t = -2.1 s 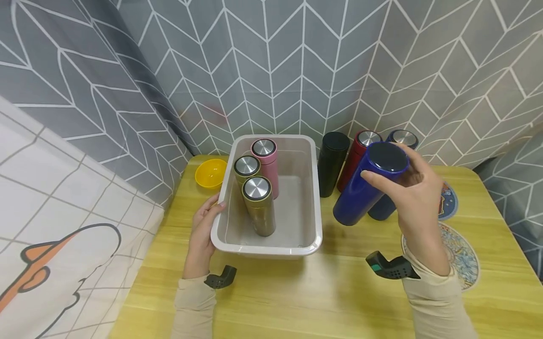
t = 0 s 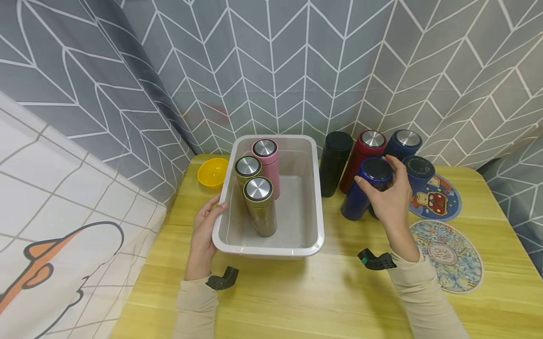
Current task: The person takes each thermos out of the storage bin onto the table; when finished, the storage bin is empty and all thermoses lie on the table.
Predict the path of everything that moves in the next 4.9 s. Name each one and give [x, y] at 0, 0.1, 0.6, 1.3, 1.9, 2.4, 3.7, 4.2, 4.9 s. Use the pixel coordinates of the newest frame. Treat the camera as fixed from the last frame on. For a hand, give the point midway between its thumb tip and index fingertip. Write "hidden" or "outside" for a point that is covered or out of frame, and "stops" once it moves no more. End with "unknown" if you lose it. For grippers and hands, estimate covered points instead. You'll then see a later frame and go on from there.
gold thermos: [261, 206] [261, 206] [261, 206] [261, 206] [261, 206] [258, 204] [263, 206] [265, 201] [271, 195]
right hand: [372, 167] [371, 167] [349, 160] [278, 164] [258, 189] [254, 196] [255, 199] [258, 194] [271, 187]

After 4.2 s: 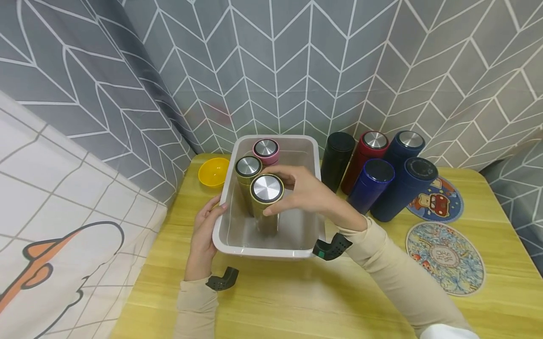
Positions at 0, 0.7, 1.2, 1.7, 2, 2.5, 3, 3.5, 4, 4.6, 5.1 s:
gold thermos: [267, 205] [278, 202] [293, 193] [333, 188] [356, 187] [365, 187] [348, 196] [338, 197] [335, 192] stops
right hand: [259, 195] [272, 188] [296, 180] [344, 168] [370, 166] [373, 168] [347, 175] [337, 177] [334, 175] [330, 173] [332, 170]

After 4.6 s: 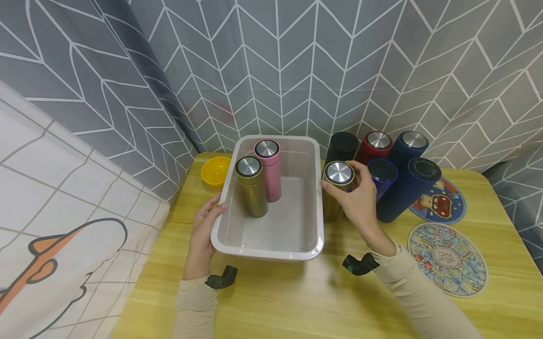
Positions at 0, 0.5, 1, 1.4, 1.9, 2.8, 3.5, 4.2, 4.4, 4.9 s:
right hand: [333, 173] [335, 170] [336, 168] [337, 165] [320, 155] [279, 152] [270, 153] [265, 155] stops

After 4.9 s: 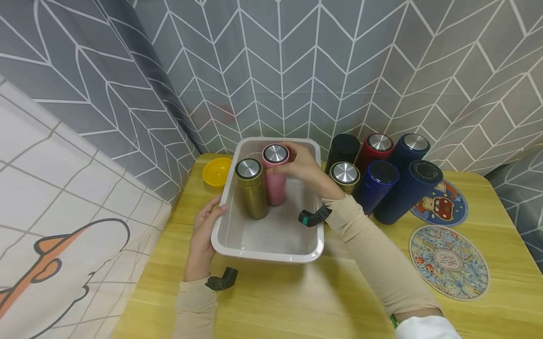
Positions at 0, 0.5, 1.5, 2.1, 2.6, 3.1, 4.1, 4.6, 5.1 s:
pink thermos: [276, 174] [278, 164] [310, 173] [355, 196] [378, 209] [377, 218] stops
right hand: [268, 158] [273, 148] [310, 154] [365, 176] [389, 194] [386, 203] stops

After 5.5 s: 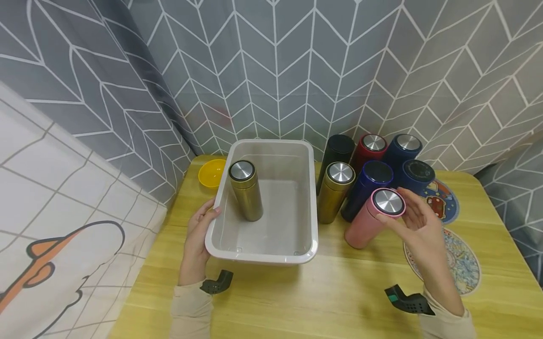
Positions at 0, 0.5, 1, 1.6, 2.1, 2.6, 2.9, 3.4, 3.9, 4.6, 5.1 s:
gold thermos: [247, 190] [247, 190] [247, 190] [247, 190] [247, 190] [247, 190] [247, 191] [248, 190] [251, 186] [268, 177] [314, 177]
right hand: [390, 203] [399, 189] [317, 167] [266, 155] [250, 168] [236, 175] [235, 178] [236, 178] [242, 169] [263, 158] [312, 155]

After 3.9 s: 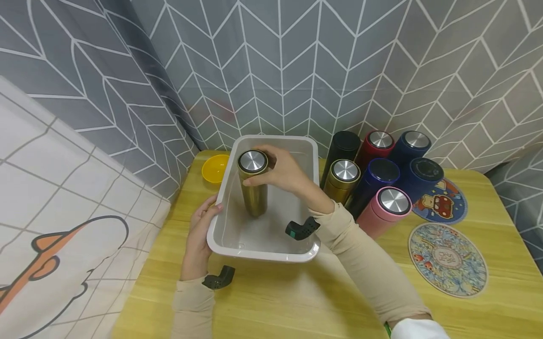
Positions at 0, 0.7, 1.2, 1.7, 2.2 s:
gold thermos: [254, 183] [271, 174] [318, 175] [358, 199] [369, 216]
right hand: [245, 165] [265, 156] [315, 154] [366, 180] [378, 198]

